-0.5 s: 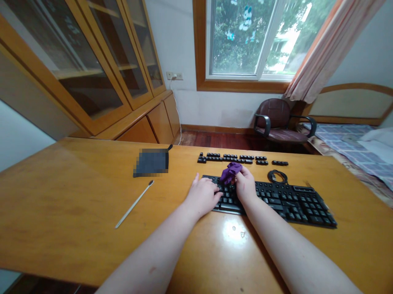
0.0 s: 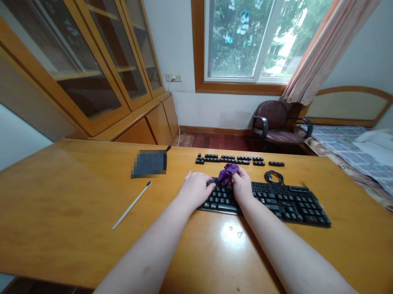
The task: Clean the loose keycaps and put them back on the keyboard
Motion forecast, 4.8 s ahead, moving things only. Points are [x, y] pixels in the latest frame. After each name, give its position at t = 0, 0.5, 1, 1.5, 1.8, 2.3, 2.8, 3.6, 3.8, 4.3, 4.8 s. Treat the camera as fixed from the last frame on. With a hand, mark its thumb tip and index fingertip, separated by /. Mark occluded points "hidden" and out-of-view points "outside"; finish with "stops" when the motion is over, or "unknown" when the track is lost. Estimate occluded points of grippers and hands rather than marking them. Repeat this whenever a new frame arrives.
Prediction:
purple cleaning cloth: [228, 173] [227, 173] [227, 173] [222, 175] [223, 175] [225, 177] [223, 177] [222, 179] [221, 181] [227, 175] [221, 179]
black keycap: [202, 163] [202, 161] [204, 163] [212, 171] [215, 172] [217, 174] hidden hidden hidden [217, 174] [217, 174]
left hand: [214, 183]/[213, 182] [202, 165]/[204, 160] [207, 166]/[208, 163] [212, 175]/[209, 169] [215, 176]/[212, 170] [218, 179]/[215, 173] [217, 178]/[217, 173] [216, 178]/[216, 172] [216, 178]/[216, 172] [216, 176]/[215, 169] [216, 177]/[216, 173]
right hand: [230, 168]/[227, 168] [230, 169]/[227, 168] [229, 170]/[227, 168] [221, 175]/[219, 170] [221, 175]/[219, 170] [223, 176]/[221, 176] [220, 177]/[219, 173] [222, 180]/[221, 177] [222, 180]/[220, 177] [224, 175]/[222, 174] [220, 179]/[219, 174]

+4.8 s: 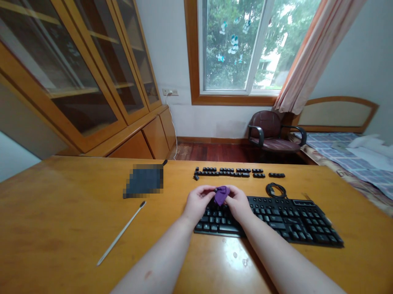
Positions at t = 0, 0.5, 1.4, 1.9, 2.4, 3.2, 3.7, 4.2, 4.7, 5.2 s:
purple cleaning cloth: [221, 195] [223, 197] [222, 196] [228, 191] stops
black keycap: [217, 191] [216, 192] [210, 199] [211, 193] [207, 202] [206, 206] hidden hidden hidden hidden
left hand: [216, 194]/[215, 189] [217, 194]/[215, 187] [219, 200]/[219, 191] [211, 196]/[216, 189] [205, 206]/[212, 201] [206, 208]/[211, 207] [206, 208]/[213, 208] [205, 207]/[211, 207] [208, 209]/[212, 208] [207, 204]/[212, 203]
right hand: [220, 195]/[219, 190] [221, 197]/[220, 193] [222, 195]/[222, 196] [228, 186]/[226, 186] [226, 187]/[225, 186] stops

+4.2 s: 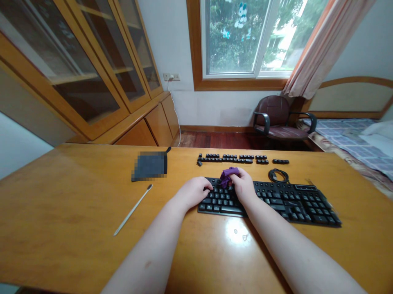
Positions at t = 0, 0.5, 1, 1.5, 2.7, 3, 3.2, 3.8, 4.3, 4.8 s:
purple cleaning cloth: [228, 176] [229, 176] [228, 176] [228, 175] [228, 176] [227, 176] [227, 176] [220, 183] stops
black keycap: [200, 163] [200, 163] [200, 163] [200, 163] [199, 163] [201, 168] [203, 168] [214, 178] [215, 180] [217, 179]
left hand: [207, 190]/[214, 190] [210, 192]/[214, 191] [210, 188]/[214, 187] [210, 190]/[215, 191] [199, 170]/[202, 160] [201, 171]/[203, 167] [206, 170]/[207, 166] [212, 180]/[216, 178] [214, 181]/[216, 176] [217, 184]/[219, 172]
right hand: [228, 172]/[226, 173] [228, 172]/[226, 173] [228, 173]/[226, 173] [228, 172]/[225, 173] [227, 173]/[226, 173] [227, 173]/[226, 174] [226, 174]/[225, 173] [220, 183]/[214, 178] [223, 183]/[219, 180] [220, 185]/[220, 176]

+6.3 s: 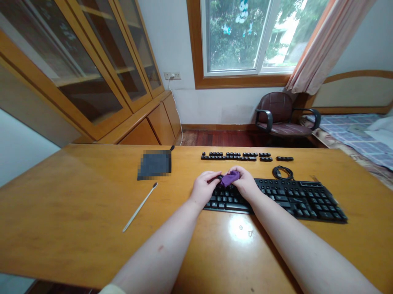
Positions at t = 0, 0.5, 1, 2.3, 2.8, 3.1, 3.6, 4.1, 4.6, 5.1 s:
black keycap: [219, 177] [222, 178] [221, 178] [211, 180] [207, 184] [205, 182] [208, 184] [209, 185] hidden hidden
left hand: [219, 180]/[222, 173] [222, 182]/[222, 169] [222, 182]/[224, 171] [214, 182]/[217, 177] [205, 186]/[212, 184] [207, 184]/[212, 179] [209, 187]/[214, 183] [210, 188]/[212, 186] [213, 192]/[213, 192] [215, 198]/[213, 192]

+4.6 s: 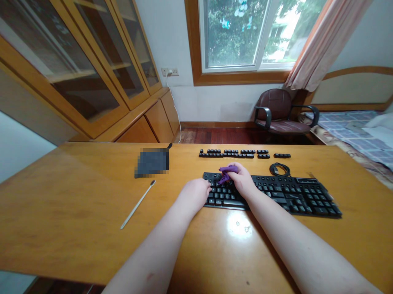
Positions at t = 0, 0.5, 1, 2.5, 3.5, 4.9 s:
purple cleaning cloth: [228, 172] [227, 172] [227, 172] [227, 172] [225, 174] [222, 179]
black keycap: [200, 155] [200, 155] [200, 155] [200, 155] [198, 155] [217, 174]
left hand: [210, 190]/[211, 189] [212, 195]/[211, 189] [210, 190]/[211, 187] [205, 184]/[208, 187] [198, 158]/[199, 152] [216, 179]/[218, 176]
right hand: [227, 173]/[228, 170] [226, 174]/[228, 170] [226, 174]/[228, 170] [226, 174]/[227, 170] [225, 174]/[226, 170] [220, 178]/[223, 172]

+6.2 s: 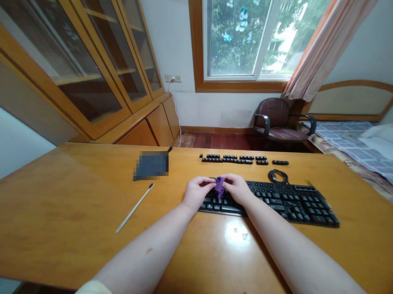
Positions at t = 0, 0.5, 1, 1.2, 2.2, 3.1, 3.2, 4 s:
left hand: [215, 185]/[214, 182] [216, 185]/[215, 180] [215, 184]/[216, 177] [215, 183]/[213, 176] [214, 182]/[217, 179] [213, 188]/[222, 180] [213, 188]/[221, 180] [216, 185]/[217, 178]

